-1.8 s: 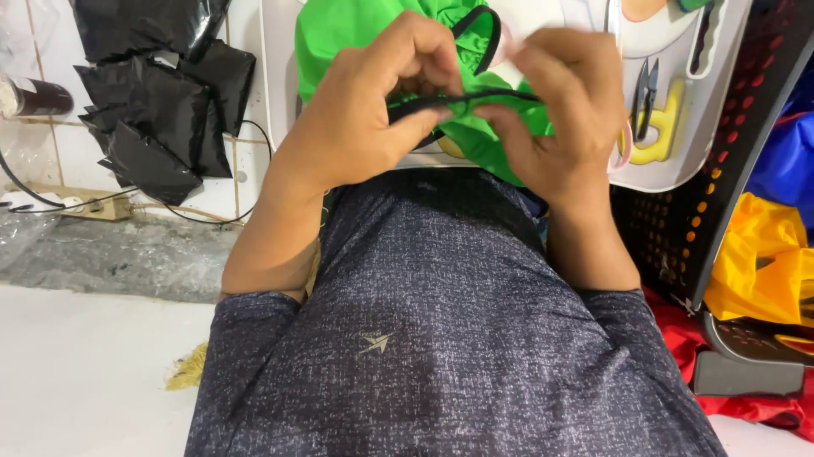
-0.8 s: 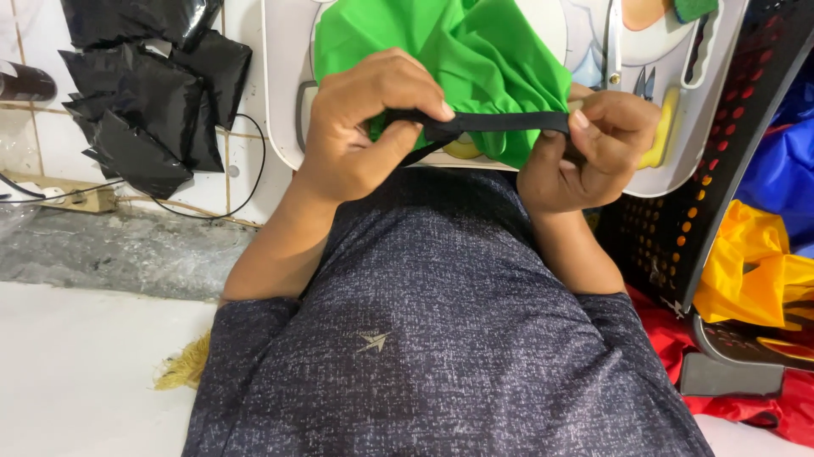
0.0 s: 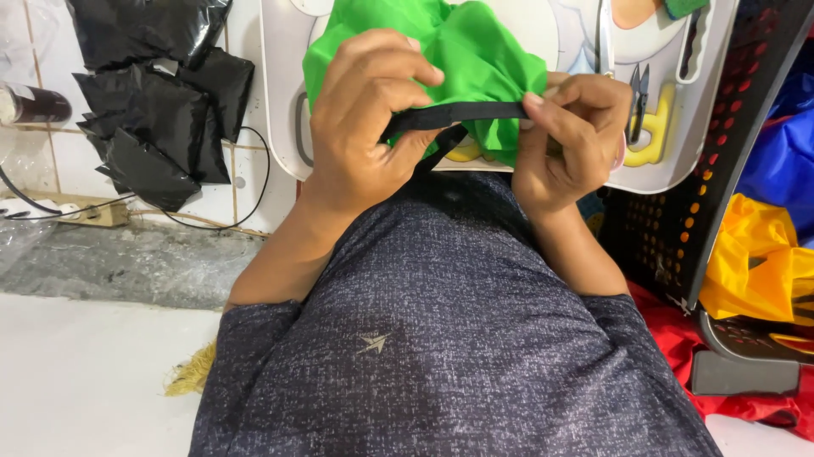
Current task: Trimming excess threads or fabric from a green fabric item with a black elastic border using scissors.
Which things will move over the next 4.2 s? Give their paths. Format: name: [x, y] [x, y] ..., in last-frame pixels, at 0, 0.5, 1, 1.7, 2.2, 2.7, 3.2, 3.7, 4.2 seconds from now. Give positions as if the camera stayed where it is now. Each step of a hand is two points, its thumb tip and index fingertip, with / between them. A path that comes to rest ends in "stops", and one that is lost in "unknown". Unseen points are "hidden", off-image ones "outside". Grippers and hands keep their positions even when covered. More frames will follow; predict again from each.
green fabric cover with black elastic: [439, 70] [434, 72] [446, 80] [464, 71] [512, 84] [526, 14] outside outside [505, 24]
black thread snips: [639, 99] [639, 99] [639, 99] [639, 99] [639, 99] [631, 109] [639, 114] [654, 96] [566, 50]
left hand: [448, 105]/[424, 105] [446, 136]/[450, 109] [457, 115]/[451, 105] [467, 83]/[500, 85] [487, 70]/[474, 72] outside outside outside outside
right hand: [533, 106]/[529, 102] [503, 107]/[509, 111] [489, 97]/[488, 89] [478, 106]/[465, 88] [526, 107]/[529, 79] [638, 123]/[657, 117] [634, 129]/[652, 116] [637, 106]/[668, 87] [550, 55]/[600, 15]

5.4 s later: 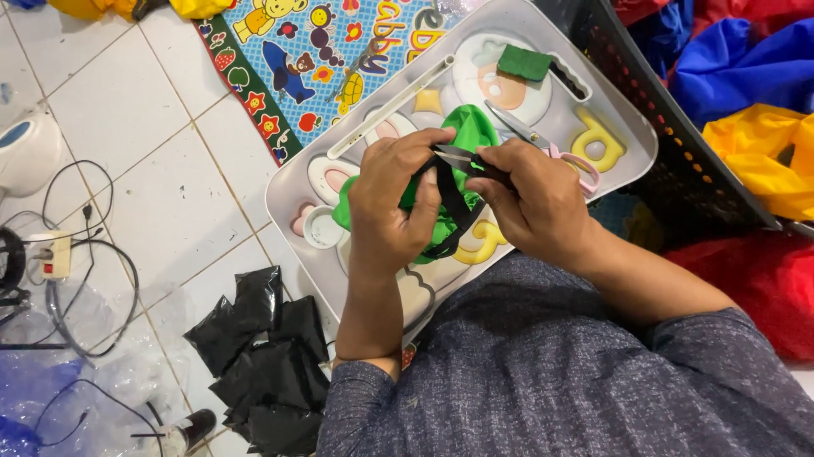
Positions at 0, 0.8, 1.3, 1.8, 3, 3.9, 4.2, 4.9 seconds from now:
green fabric cover with black elastic: [439, 190] [446, 200] [441, 198] [431, 194] [438, 182] [424, 182] [415, 181] [417, 187]
black thread snips: [473, 165] [470, 168] [479, 166] [481, 167] [519, 130] [528, 94] [493, 122] [484, 153]
left hand: [431, 166]/[444, 164] [436, 171]/[447, 171] [431, 170]/[447, 171] [421, 163]/[438, 164] [450, 165]/[451, 154] [452, 159]/[435, 144] [428, 153]/[413, 153] [430, 159]/[412, 164]
right hand: [473, 179]/[478, 151] [471, 184]/[484, 151] [474, 181]/[490, 147] [471, 181]/[487, 150] [500, 150]/[509, 135] [475, 114]/[501, 133] [477, 133]/[483, 124] [473, 172]/[479, 135]

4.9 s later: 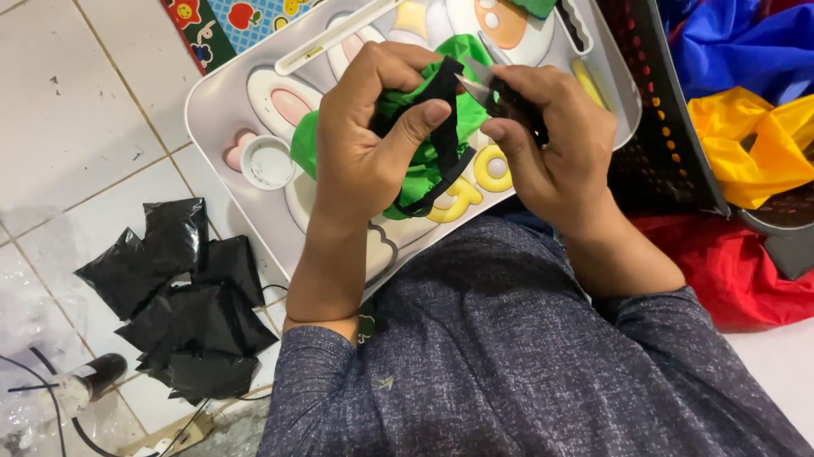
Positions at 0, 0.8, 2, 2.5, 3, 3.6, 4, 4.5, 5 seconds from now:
green fabric cover with black elastic: [420, 133] [428, 130] [413, 132] [414, 132] [419, 131] [444, 106] [445, 106] [439, 115] [427, 83]
black thread snips: [499, 96] [492, 98] [523, 92] [520, 94] [520, 105] [603, 44] [578, 74] [597, 73] [597, 73]
left hand: [444, 96]/[416, 99] [464, 105]/[434, 100] [465, 110]/[443, 107] [471, 110]/[446, 104] [464, 113]/[452, 97] [386, 56]/[379, 23] [387, 49]/[394, 45] [409, 91]/[409, 87] [375, 85]/[380, 105]
right hand: [487, 121]/[501, 71] [487, 118]/[504, 84] [520, 105]/[517, 85] [512, 112]/[521, 75] [513, 125]/[529, 88] [594, 55]/[613, 42] [564, 73]/[584, 60] [478, 72]/[488, 75] [508, 68]/[526, 83]

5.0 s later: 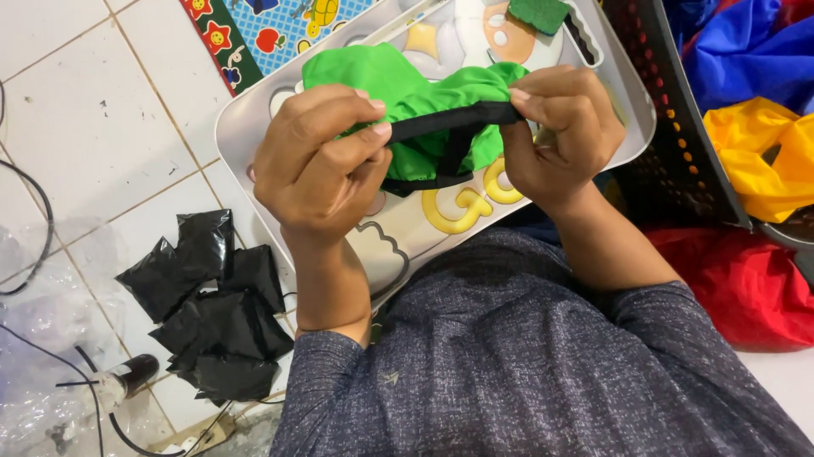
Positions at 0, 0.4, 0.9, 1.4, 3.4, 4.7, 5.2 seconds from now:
green fabric cover with black elastic: [426, 114] [431, 121] [390, 118] [405, 122] [374, 135] [393, 161] [411, 152]
left hand: [376, 119]/[381, 137] [349, 113]/[360, 111] [236, 116]/[218, 117] [187, 125]/[168, 116] [265, 190]/[245, 168] [348, 230]/[337, 240] [413, 231]/[435, 203]
right hand: [506, 96]/[522, 110] [536, 79]/[525, 69] [546, 66]/[538, 49] [605, 57]/[606, 57] [524, 95]/[497, 87] [484, 201]/[469, 143] [489, 209]/[472, 163]

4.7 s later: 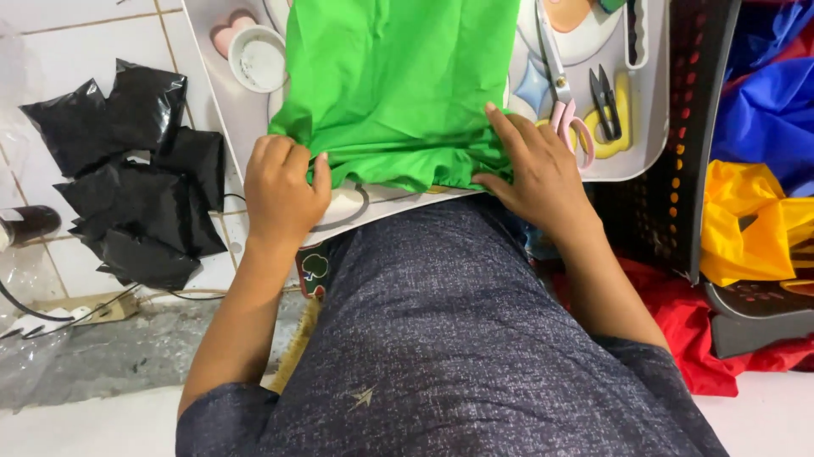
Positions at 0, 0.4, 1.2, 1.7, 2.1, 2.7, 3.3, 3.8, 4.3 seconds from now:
green fabric cover with black elastic: [397, 95] [420, 93] [417, 113] [412, 96] [402, 108] [409, 125] [422, 112] [418, 108] [408, 109]
dark green scouring pad: [613, 5] [613, 5] outside outside [435, 23] [464, 90] [419, 149] [387, 46] [457, 90]
left hand: [322, 155]/[306, 161] [392, 181]/[426, 161] [412, 203]/[432, 166] [407, 205]/[423, 182] [383, 170]/[381, 125] [361, 146]/[343, 124] [396, 190]/[408, 160] [391, 199]/[405, 168] [401, 140]/[402, 90]
right hand: [475, 176]/[485, 107] [477, 186]/[480, 131] unknown

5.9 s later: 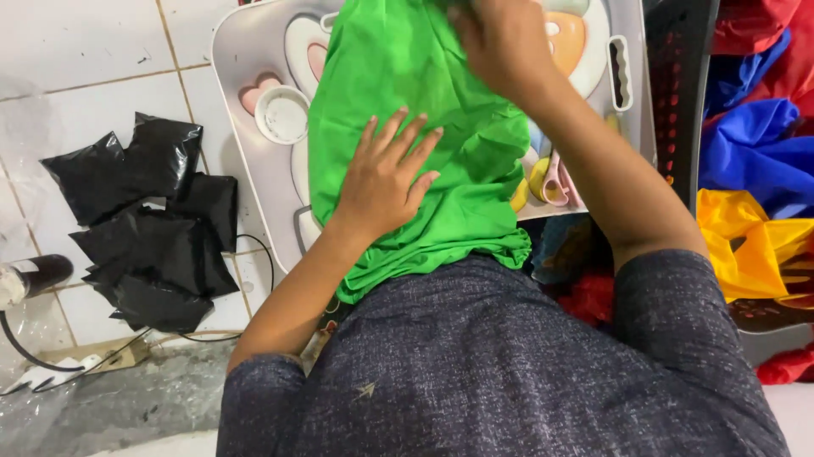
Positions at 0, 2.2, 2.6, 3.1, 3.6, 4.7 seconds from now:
green fabric cover with black elastic: [420, 150] [418, 138] [433, 142] [425, 176] [438, 215] [413, 193]
dark green scouring pad: [452, 8] outside [605, 2] stops
left hand: [437, 172]/[441, 130] [357, 26]/outside [360, 82]/[364, 73] [326, 93]/[358, 99] [429, 183]/[434, 80] [238, 122]/[205, 156]
right hand: [458, 11]/[480, 14] outside outside [500, 57]/[518, 17] [501, 116]/[458, 76] [570, 88]/[572, 100]

